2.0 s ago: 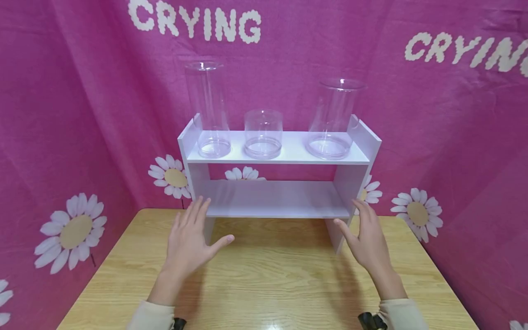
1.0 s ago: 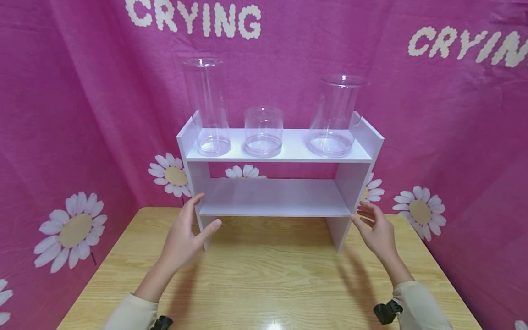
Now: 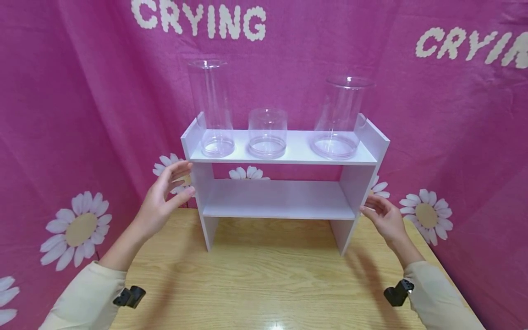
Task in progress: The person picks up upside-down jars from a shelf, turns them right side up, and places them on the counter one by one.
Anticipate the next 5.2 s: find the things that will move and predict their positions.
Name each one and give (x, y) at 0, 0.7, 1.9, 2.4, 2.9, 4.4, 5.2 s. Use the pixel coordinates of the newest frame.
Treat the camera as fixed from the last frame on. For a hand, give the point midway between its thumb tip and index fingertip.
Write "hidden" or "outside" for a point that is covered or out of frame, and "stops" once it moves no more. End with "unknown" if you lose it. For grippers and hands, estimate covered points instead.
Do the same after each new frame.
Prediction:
tall narrow clear plastic jar: (213, 108) (213, 108) (213, 108) (213, 110) (213, 110) (178, 146) (205, 216)
left hand: (198, 175) (196, 141) (213, 106) (214, 103) (216, 109) (187, 149) (210, 213)
right hand: (360, 201) (359, 201) (362, 200) (362, 200) (361, 200) (361, 203) (362, 214)

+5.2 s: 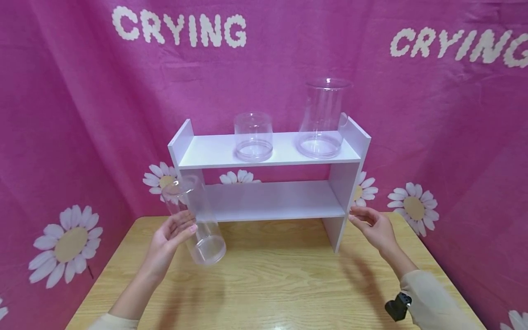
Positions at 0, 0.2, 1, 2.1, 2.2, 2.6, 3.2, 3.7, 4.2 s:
tall narrow clear plastic jar: (196, 221) (205, 235) (245, 254) (252, 252) (252, 253) (256, 252) (256, 256) (252, 264) (249, 265)
left hand: (200, 218) (208, 226) (246, 245) (252, 244) (252, 244) (240, 237) (266, 255) (265, 264) (263, 266)
right hand: (350, 211) (347, 215) (297, 249) (267, 264) (265, 264) (271, 263) (277, 261) (275, 264) (273, 266)

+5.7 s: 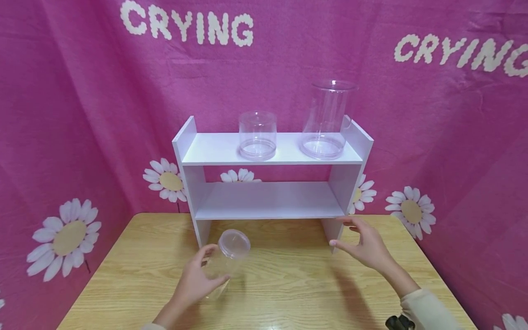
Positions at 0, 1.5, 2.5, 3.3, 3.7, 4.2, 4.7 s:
tall narrow clear plastic jar: (224, 264) (206, 265) stops
left hand: (230, 257) (207, 253) (204, 254) (203, 222) (215, 196) (227, 153) (242, 131)
right hand: (334, 228) (350, 200) stops

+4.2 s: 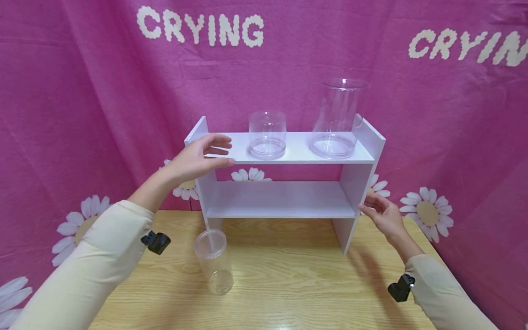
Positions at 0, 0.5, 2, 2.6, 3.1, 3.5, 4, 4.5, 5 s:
short clear plastic jar: (267, 135) (267, 135) (267, 149) (257, 185) (258, 217) (263, 228) (270, 231) (278, 228) (282, 229)
left hand: (237, 152) (252, 130) (267, 137) (257, 174) (259, 203) (262, 214) (269, 216) (275, 213) (278, 214)
right hand: (360, 199) (360, 199) (360, 200) (361, 200) (366, 203) (364, 208) (329, 218) (303, 228) (294, 233)

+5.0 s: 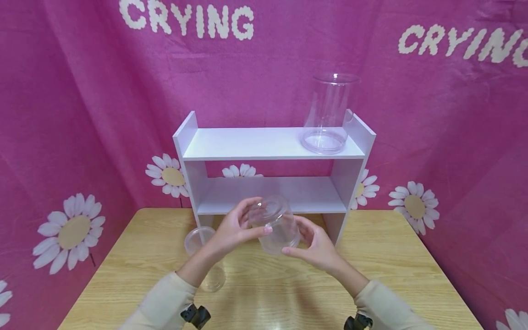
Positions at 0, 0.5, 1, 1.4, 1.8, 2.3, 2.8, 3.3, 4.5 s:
short clear plastic jar: (274, 225) (275, 230) (275, 242) (271, 245) (269, 250) (269, 252) (268, 256) (269, 263) (260, 273)
left hand: (269, 211) (266, 214) (278, 239) (280, 241) (279, 245) (279, 251) (278, 256) (272, 259) (263, 266)
right hand: (286, 229) (288, 232) (287, 239) (286, 242) (285, 244) (285, 246) (285, 252) (317, 232) (360, 198)

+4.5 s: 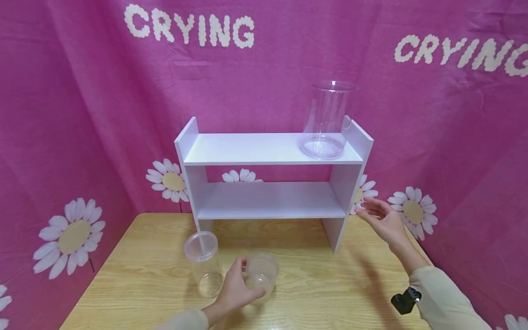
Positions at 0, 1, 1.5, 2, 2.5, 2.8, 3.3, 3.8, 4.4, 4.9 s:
left hand: (262, 271) (257, 275) (256, 274) (258, 263) (274, 203) (279, 146) (305, 91) (327, 92) stops
right hand: (359, 203) (352, 198) stops

